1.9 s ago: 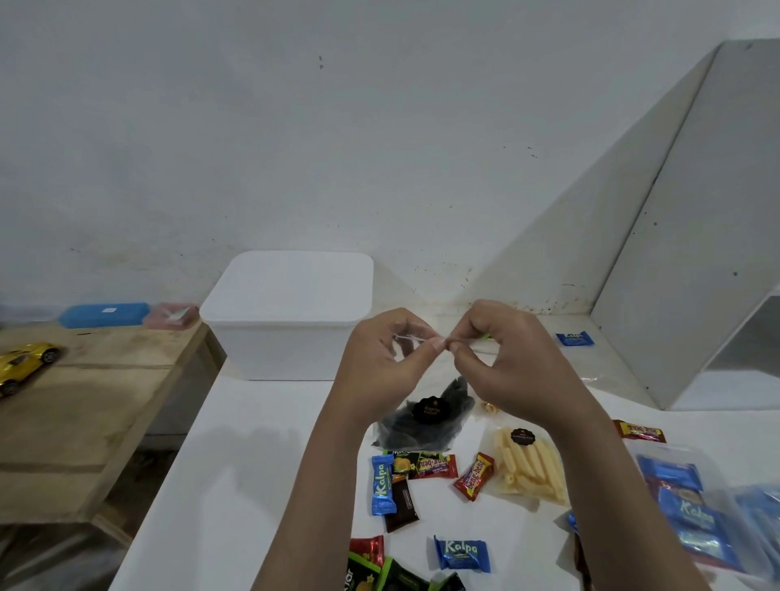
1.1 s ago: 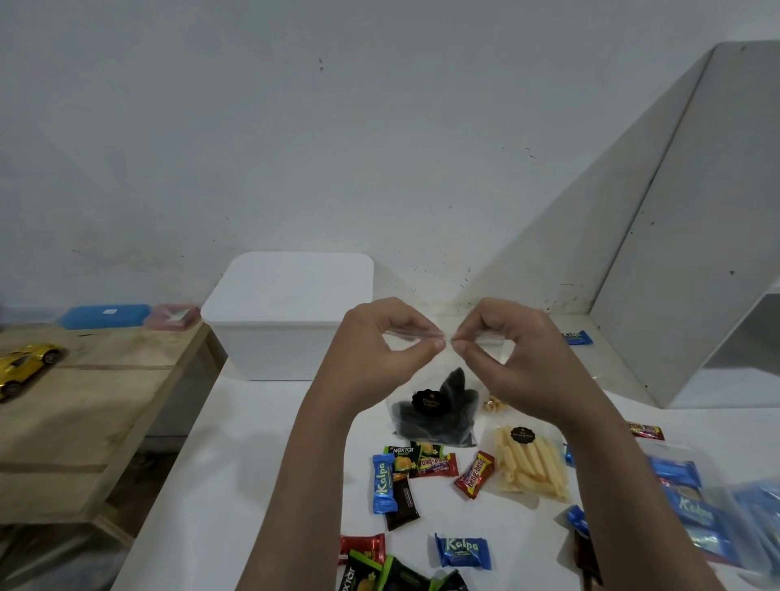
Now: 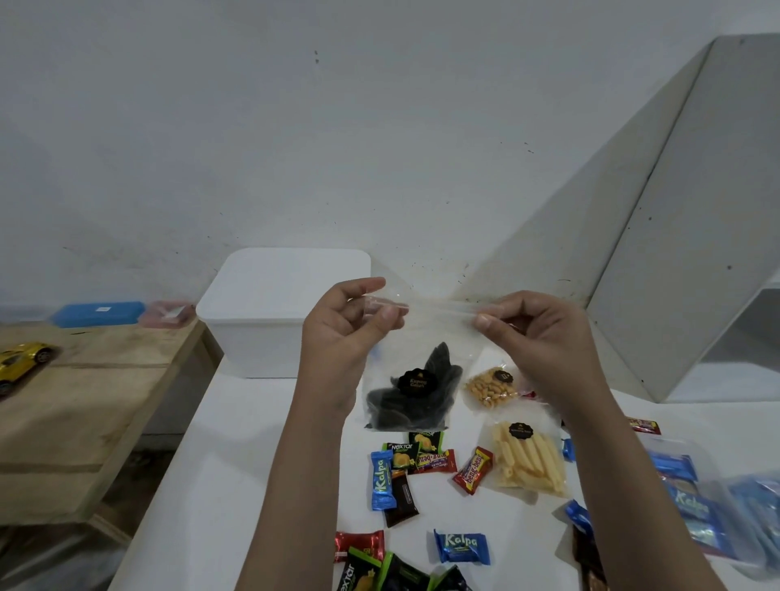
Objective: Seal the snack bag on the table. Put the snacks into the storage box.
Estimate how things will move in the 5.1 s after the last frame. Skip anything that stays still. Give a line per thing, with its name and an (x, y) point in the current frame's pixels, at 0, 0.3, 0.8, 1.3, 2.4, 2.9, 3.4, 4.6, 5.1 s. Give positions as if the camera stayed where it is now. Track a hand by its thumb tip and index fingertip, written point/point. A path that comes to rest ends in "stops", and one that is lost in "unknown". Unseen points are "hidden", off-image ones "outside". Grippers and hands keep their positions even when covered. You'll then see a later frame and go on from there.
clear bag of dark snacks: (414, 375) (413, 376) (407, 383) (410, 403) (428, 406) (449, 389) (473, 398) stops
white storage box lid: (288, 284) (288, 284) (288, 284) (288, 284) (288, 284) (288, 284) (288, 284) (286, 258) (258, 422)
left hand: (396, 311)/(385, 283) (385, 304)/(380, 279) (395, 312)/(391, 286) (413, 318)/(397, 311) (424, 350)/(434, 363) (453, 390)/(440, 372) (435, 386)/(416, 373) (211, 282)/(200, 283) (159, 441)/(153, 448)
right hand: (470, 321)/(478, 321) (468, 324)/(474, 328) (451, 324)/(456, 332) (443, 342)/(443, 353) (442, 355)/(435, 365) (483, 330)/(491, 341) (520, 356)/(531, 341) (365, 283)/(367, 287) (346, 452)/(340, 460)

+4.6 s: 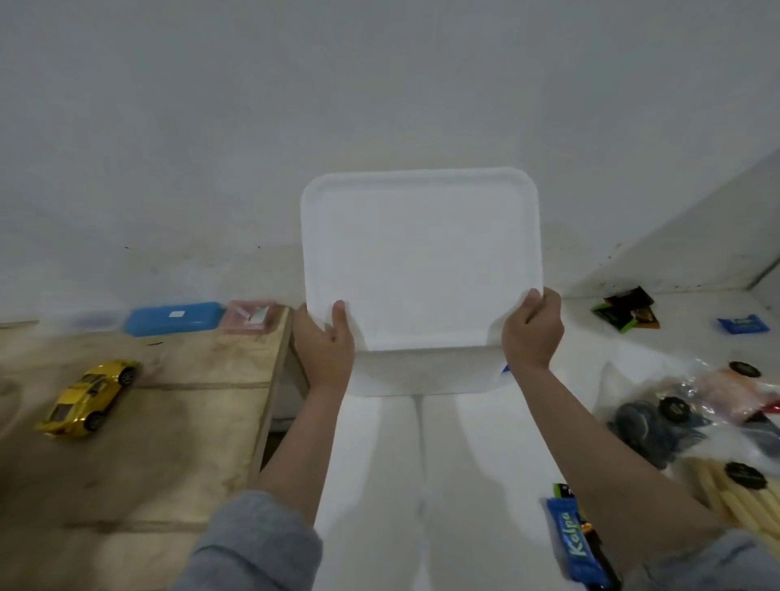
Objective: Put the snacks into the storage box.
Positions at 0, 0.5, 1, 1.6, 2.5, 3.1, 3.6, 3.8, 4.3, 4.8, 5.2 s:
clear bag of dark snacks: (654, 422) (654, 422) (654, 422) (654, 422) (655, 420) (576, 354) (441, 284) (439, 297) (453, 323) (448, 314) (448, 314)
white storage box lid: (422, 260) (416, 474) (425, 528) (419, 524) (429, 494) stops
clear bag of yellow sticks: (737, 497) (737, 497) (737, 497) (737, 497) (748, 507) (691, 363) (483, 291) (472, 296) (480, 296) (484, 295) (487, 294)
left hand: (337, 301)/(320, 301) (313, 515)/(303, 519) (341, 575)/(309, 573) (496, 516)/(452, 483) (684, 447)/(631, 396) (613, 366)/(562, 320) (458, 286)/(435, 257) (452, 298)/(435, 273) (469, 318)/(443, 293) (565, 273)/(556, 259) (713, 346)/(694, 337)
right hand: (539, 293)/(531, 295) (542, 520)/(534, 529) (529, 585)/(549, 558) (693, 542)/(693, 522) (762, 472)/(770, 479) (748, 352)/(752, 358) (504, 265)/(502, 270) (487, 280)/(483, 278) (482, 286)/(470, 285) (647, 309)/(616, 311) (763, 401)/(762, 416)

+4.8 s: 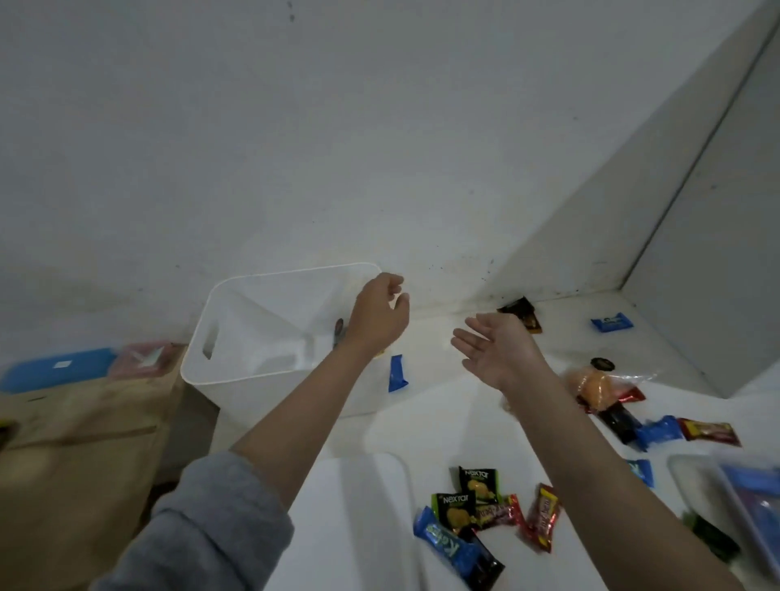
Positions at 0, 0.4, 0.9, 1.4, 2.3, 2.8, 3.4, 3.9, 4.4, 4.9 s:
clear bag of orange snacks: (598, 385) (598, 385) (598, 386) (581, 346) (336, 307) (299, 346) (297, 351) (310, 345) stops
clear bag of nuts: (538, 394) (538, 394) (549, 404) (555, 413) (433, 329) (323, 327) (315, 337) (324, 336) (334, 336) (334, 336)
clear tub of blue and red wafers: (753, 506) (753, 506) (753, 506) (753, 506) (753, 506) (753, 506) (753, 506) (753, 506) (753, 506) outside
left hand: (404, 293)/(401, 280) (547, 346)/(537, 339) (633, 373)/(589, 343) (594, 330)/(568, 306) (354, 270)/(326, 272) (306, 324)/(278, 311) (301, 346)/(296, 332) (341, 346)/(341, 342) (543, 420)/(528, 389) outside/(739, 494)
right hand: (474, 320)/(457, 323) (592, 392)/(593, 405) (559, 414)/(553, 413) (576, 423)/(589, 427) (444, 309)/(448, 319) (326, 311)/(320, 318) (319, 325)/(306, 324) (387, 334)/(383, 330) (608, 413)/(593, 404) outside

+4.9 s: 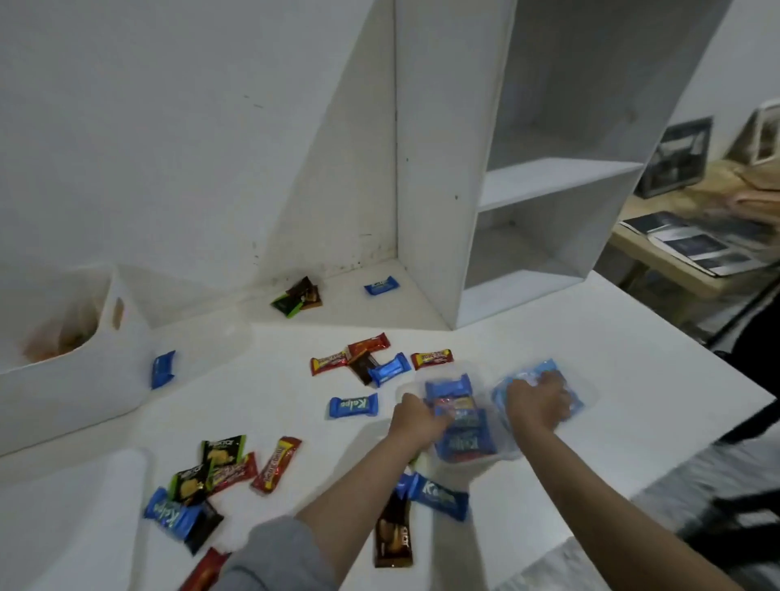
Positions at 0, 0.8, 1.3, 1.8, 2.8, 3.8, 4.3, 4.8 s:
clear tub of blue and red wafers: (459, 417) (452, 421) (450, 430) (262, 400) outside hidden hidden hidden
clear tub of light blue packets: (540, 394) (499, 370) (446, 399) (257, 365) outside outside stops
handful of green, red and blue snack packets: hidden hidden hidden outside outside outside outside (247, 505)
handful of black-green and blue snack packets: hidden hidden hidden outside outside outside outside (351, 493)
left hand: (453, 409)/(421, 402) (438, 404)/(430, 425) (437, 408)/(429, 429) (226, 377)/(227, 400) outside (3, 393)/outside outside/(213, 544) (286, 527)/(244, 472)
right hand: (523, 385)/(543, 378) (542, 365)/(527, 370) (473, 386)/(473, 416) (276, 356)/(295, 369) outside (47, 390)/(71, 369) outside/(304, 538) (345, 502)/(398, 440)

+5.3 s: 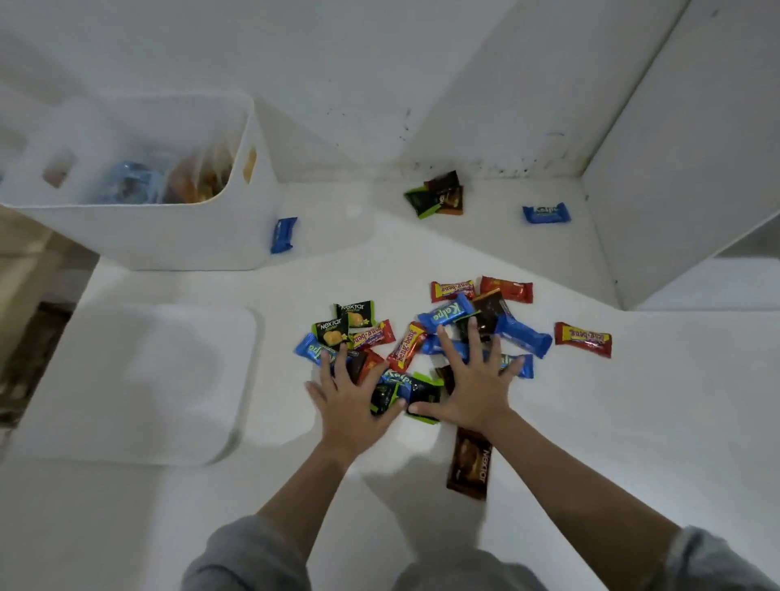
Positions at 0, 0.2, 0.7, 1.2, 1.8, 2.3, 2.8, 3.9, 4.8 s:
handful of green, red and blue snack packets: (377, 381) (380, 375) (293, 325) (59, 104) hidden hidden hidden hidden hidden
handful of black-green and blue snack packets: (429, 392) (441, 370) (414, 319) (115, 76) hidden hidden hidden hidden hidden
handful of green Nextar and red snack packets: (353, 325) (353, 325) (353, 325) (353, 325) (353, 325) (353, 325) (355, 300) (349, 249) (316, 215)
handful of red, brown and blue snack bars: (497, 311) (497, 311) (497, 311) (497, 311) (497, 311) (497, 311) (508, 307) (419, 258) (407, 215)
blue Kalpa packet: (446, 312) (430, 305) stops
brown Nextar packet: (470, 463) (470, 463) (470, 463) hidden hidden (470, 446) hidden hidden (444, 314)
small blue snack packet: (284, 234) (284, 234) (284, 234) (284, 234) (284, 234) (284, 234) (284, 234) (335, 227) (305, 198)
left hand: (402, 399)/(381, 366) (395, 384)/(379, 367) (323, 337)/(312, 323) (97, 106)/(90, 108) (158, 185)/(160, 183) (342, 341)/(330, 305) (395, 322)/(352, 286) (365, 251)/(335, 231) (318, 234)/(308, 214)
right hand: (409, 404)/(442, 326) (423, 388)/(434, 351) (403, 332)/(413, 309) (135, 101)/(144, 72) (230, 194)/(248, 175) (408, 438)/(477, 435) (489, 327)/(573, 306) (411, 278)/(412, 255) (405, 231)/(411, 218)

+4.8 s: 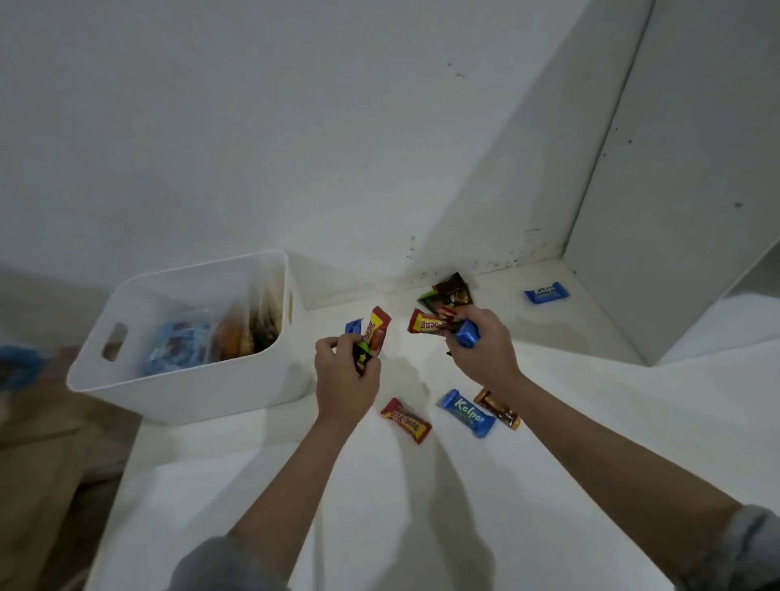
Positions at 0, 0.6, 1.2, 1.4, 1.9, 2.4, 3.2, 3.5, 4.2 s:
handful of red, brown and blue snack bars: (446, 325) (232, 307) hidden hidden hidden hidden hidden hidden hidden
bunch of dark green and brown snack packets: (447, 292) (447, 292) (447, 292) (447, 292) (447, 292) (454, 294) (450, 364) (392, 370) hidden
small blue Kalpa packet: (546, 292) (546, 292) (546, 292) (546, 292) (546, 292) (542, 295) (513, 389) (459, 351) (249, 299)
blue Kalpa packet: (467, 412) hidden hidden hidden (500, 372) (522, 333) hidden hidden hidden
brown Nextar packet: (498, 408) (498, 408) (498, 408) (498, 408) (541, 362) hidden hidden (450, 404) hidden
red and yellow snack bar: (406, 419) (406, 419) (406, 419) (406, 419) (410, 370) (421, 306) hidden hidden hidden
left hand: (372, 357)/(358, 341) (221, 315)/(208, 331) (247, 336)/(252, 338) (363, 396)/(363, 383) (453, 377)/(425, 353) (488, 306)/(459, 279) (445, 377)/(447, 368) (382, 372)/(387, 373) (212, 325)/(213, 311)
right hand: (448, 339)/(452, 328) (248, 318)/(235, 297) (321, 344)/(332, 318) (422, 400)/(439, 372) (509, 387)/(510, 381) (504, 318)/(524, 288) (515, 398)/(517, 383) (441, 355)/(448, 366) (203, 282)/(233, 288)

